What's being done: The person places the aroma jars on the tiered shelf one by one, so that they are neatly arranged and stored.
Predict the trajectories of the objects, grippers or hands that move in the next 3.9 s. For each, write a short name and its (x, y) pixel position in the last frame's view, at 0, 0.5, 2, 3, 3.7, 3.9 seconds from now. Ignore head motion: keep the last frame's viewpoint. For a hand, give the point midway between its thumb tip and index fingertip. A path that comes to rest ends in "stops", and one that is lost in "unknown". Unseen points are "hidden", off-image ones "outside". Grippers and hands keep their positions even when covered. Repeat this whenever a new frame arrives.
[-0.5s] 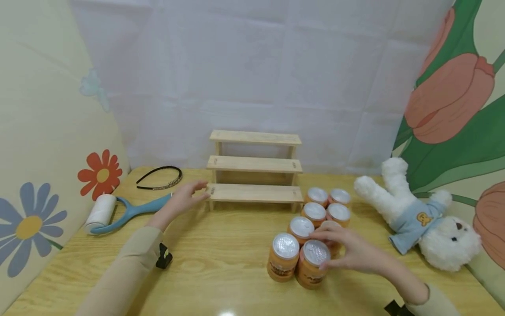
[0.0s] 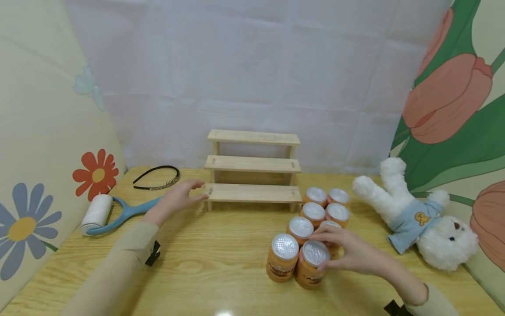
orange aroma jar with white lid: (312, 265) (313, 265) (327, 250) (310, 183) (287, 155) (280, 147)
right hand: (295, 252) (294, 252) (308, 241) (293, 172) (272, 142) (264, 135)

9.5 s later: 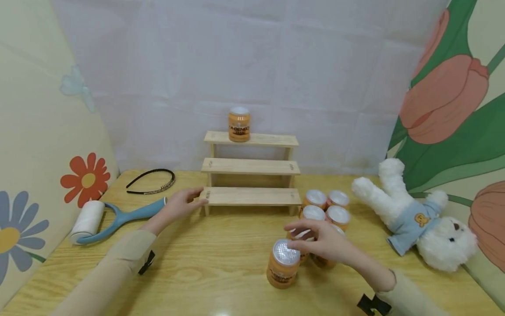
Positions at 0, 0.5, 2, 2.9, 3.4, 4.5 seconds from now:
orange aroma jar with white lid: (283, 263) (282, 264) (267, 261) (284, 225) (290, 193) (285, 139)
right hand: (270, 234) (267, 247) (248, 251) (267, 211) (274, 180) (270, 125)

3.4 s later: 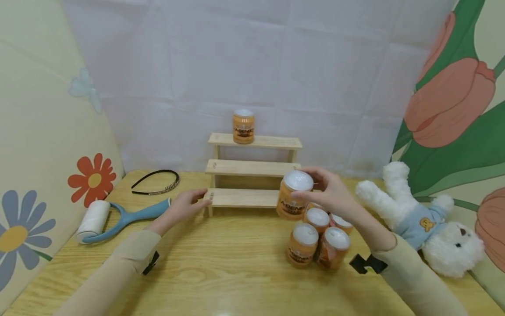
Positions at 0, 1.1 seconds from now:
orange aroma jar with white lid: (294, 196) (289, 141)
right hand: (278, 182) (274, 127)

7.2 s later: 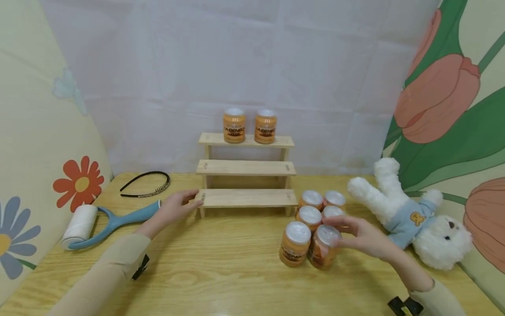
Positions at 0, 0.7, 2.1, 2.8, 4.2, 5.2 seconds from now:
orange aroma jar with white lid: (324, 247) (323, 251) (324, 250) (332, 231) (277, 187) (238, 162)
right hand: (309, 228) (305, 236) (307, 238) (315, 219) (261, 173) (221, 150)

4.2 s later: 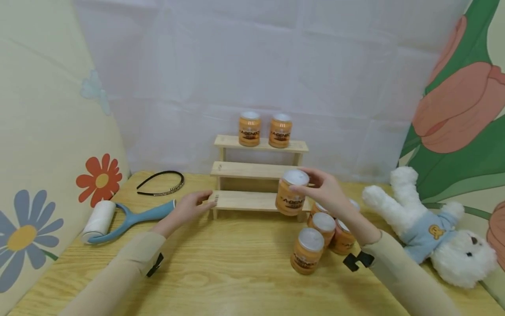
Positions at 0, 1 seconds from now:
orange aroma jar with white lid: (292, 192) (253, 166)
right hand: (276, 177) (237, 153)

